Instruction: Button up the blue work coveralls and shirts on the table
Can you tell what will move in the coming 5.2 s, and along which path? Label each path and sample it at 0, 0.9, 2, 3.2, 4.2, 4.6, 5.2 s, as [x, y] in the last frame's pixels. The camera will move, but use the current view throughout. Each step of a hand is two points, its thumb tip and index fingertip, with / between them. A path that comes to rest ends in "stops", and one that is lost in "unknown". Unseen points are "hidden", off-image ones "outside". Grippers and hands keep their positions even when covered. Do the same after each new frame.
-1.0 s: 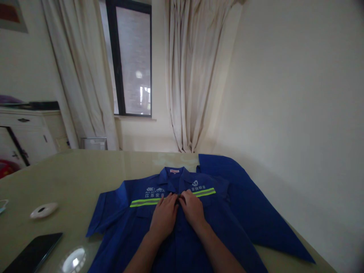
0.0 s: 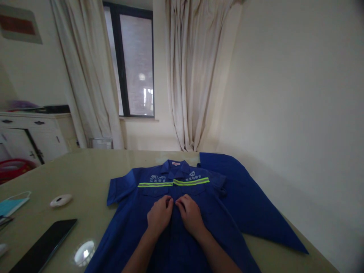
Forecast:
blue work shirt with white logos and reflective stripe: [173, 215] [174, 216] [175, 203] [173, 210] stops
left hand: [172, 199]/[172, 199] [171, 200]/[173, 202] [170, 186]/[175, 184] [173, 201]/[176, 202] [177, 212]/[177, 218] [179, 227]/[173, 235] [179, 221]/[173, 232]
right hand: [178, 201]/[175, 205] [177, 203]/[173, 207] [177, 186]/[176, 186] [177, 208]/[175, 211] [179, 236]/[179, 236] [180, 250]/[176, 250] [180, 240]/[179, 245]

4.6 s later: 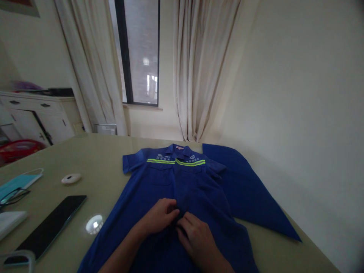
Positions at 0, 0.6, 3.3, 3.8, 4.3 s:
blue work shirt with white logos and reflective stripe: [175, 197] [174, 196] hidden [185, 201] [187, 198]
right hand: [180, 229]/[176, 229] [181, 221]/[180, 225] unknown

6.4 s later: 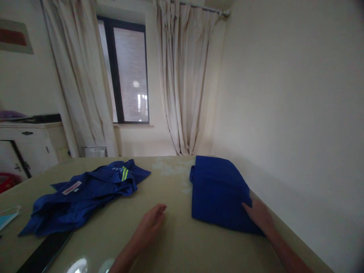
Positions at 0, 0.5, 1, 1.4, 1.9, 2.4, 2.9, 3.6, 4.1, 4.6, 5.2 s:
plain blue work shirt with reflective stripe: [222, 196] [218, 247] [189, 245] [186, 205] [179, 219] [195, 245] [181, 229] [166, 214] [165, 212] [176, 203] [163, 201]
left hand: [163, 214]/[167, 208] [162, 220]/[162, 202] [153, 188]/[153, 185] [143, 159]/[143, 162] [123, 229]/[125, 226] [146, 256]/[149, 245] [133, 198]/[136, 192] [168, 235]/[173, 219] [170, 251]/[176, 225] [171, 208]/[173, 196] [186, 256]/[187, 231]
right hand: [240, 203]/[243, 202] [202, 253]/[196, 242] [216, 203]/[214, 197] [208, 165]/[208, 163] [227, 243]/[226, 246] [219, 270]/[214, 228] [197, 164]/[191, 164] [190, 205]/[188, 199] [167, 215]/[167, 204] unknown

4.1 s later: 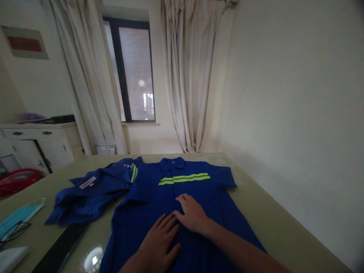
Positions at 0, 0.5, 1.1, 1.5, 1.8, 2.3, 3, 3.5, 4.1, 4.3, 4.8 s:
plain blue work shirt with reflective stripe: [176, 209] [182, 200] [180, 199] stops
left hand: [180, 246]/[185, 221] [180, 204]/[181, 193] [196, 252]/[196, 227] [197, 236]/[190, 222] [204, 255]/[195, 238] [195, 242]/[195, 240] [193, 225]/[195, 230] [194, 221]/[194, 228] [193, 224]/[193, 226] [193, 229]/[199, 222] [191, 223]/[194, 225]

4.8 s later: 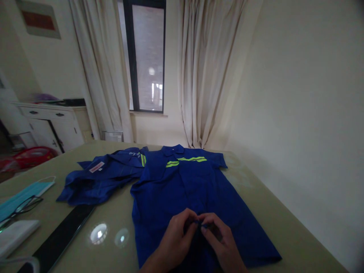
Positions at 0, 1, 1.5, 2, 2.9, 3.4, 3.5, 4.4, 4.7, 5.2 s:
plain blue work shirt with reflective stripe: [186, 195] [188, 197] [188, 204] [184, 203] [186, 203] [189, 204] [189, 205] [187, 204] [187, 204] [186, 207]
left hand: [197, 222]/[199, 224] [197, 254]/[200, 227] unknown
right hand: [202, 226]/[201, 229] [218, 219]/[220, 216] [218, 272]/[209, 254] [194, 224]/[187, 214] [193, 211]/[196, 212] [197, 212]/[196, 212] [199, 213]/[196, 214] [193, 216]/[189, 218] [193, 214]/[193, 217] [195, 211]/[193, 211]

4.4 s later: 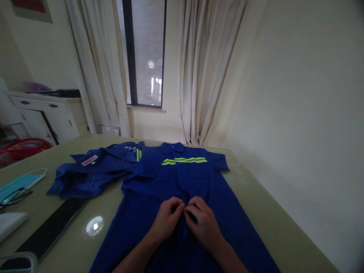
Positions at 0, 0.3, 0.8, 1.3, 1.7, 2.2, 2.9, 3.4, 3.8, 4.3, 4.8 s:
plain blue work shirt with reflective stripe: [182, 199] [182, 199] [181, 202] [181, 211] [180, 206] [183, 207] [184, 207] [182, 208] [182, 208] [182, 208] [181, 211]
left hand: [184, 203]/[186, 210] [187, 204]/[189, 210] [182, 214]/[190, 208] [182, 254]/[183, 256] [177, 198]/[181, 199] [184, 205]/[187, 199] [182, 215]/[177, 216] [182, 203]/[176, 210] [182, 203]/[182, 210] [183, 214]/[180, 217] [176, 216]/[179, 220]
right hand: [187, 212]/[183, 213] [188, 209]/[187, 212] [190, 206]/[188, 207] [184, 209]/[188, 213] [189, 206]/[185, 197] [187, 201]/[186, 193] [196, 202]/[191, 200] [182, 211]/[181, 212] [185, 210]/[185, 212] [189, 206]/[186, 202] [184, 207]/[184, 204]

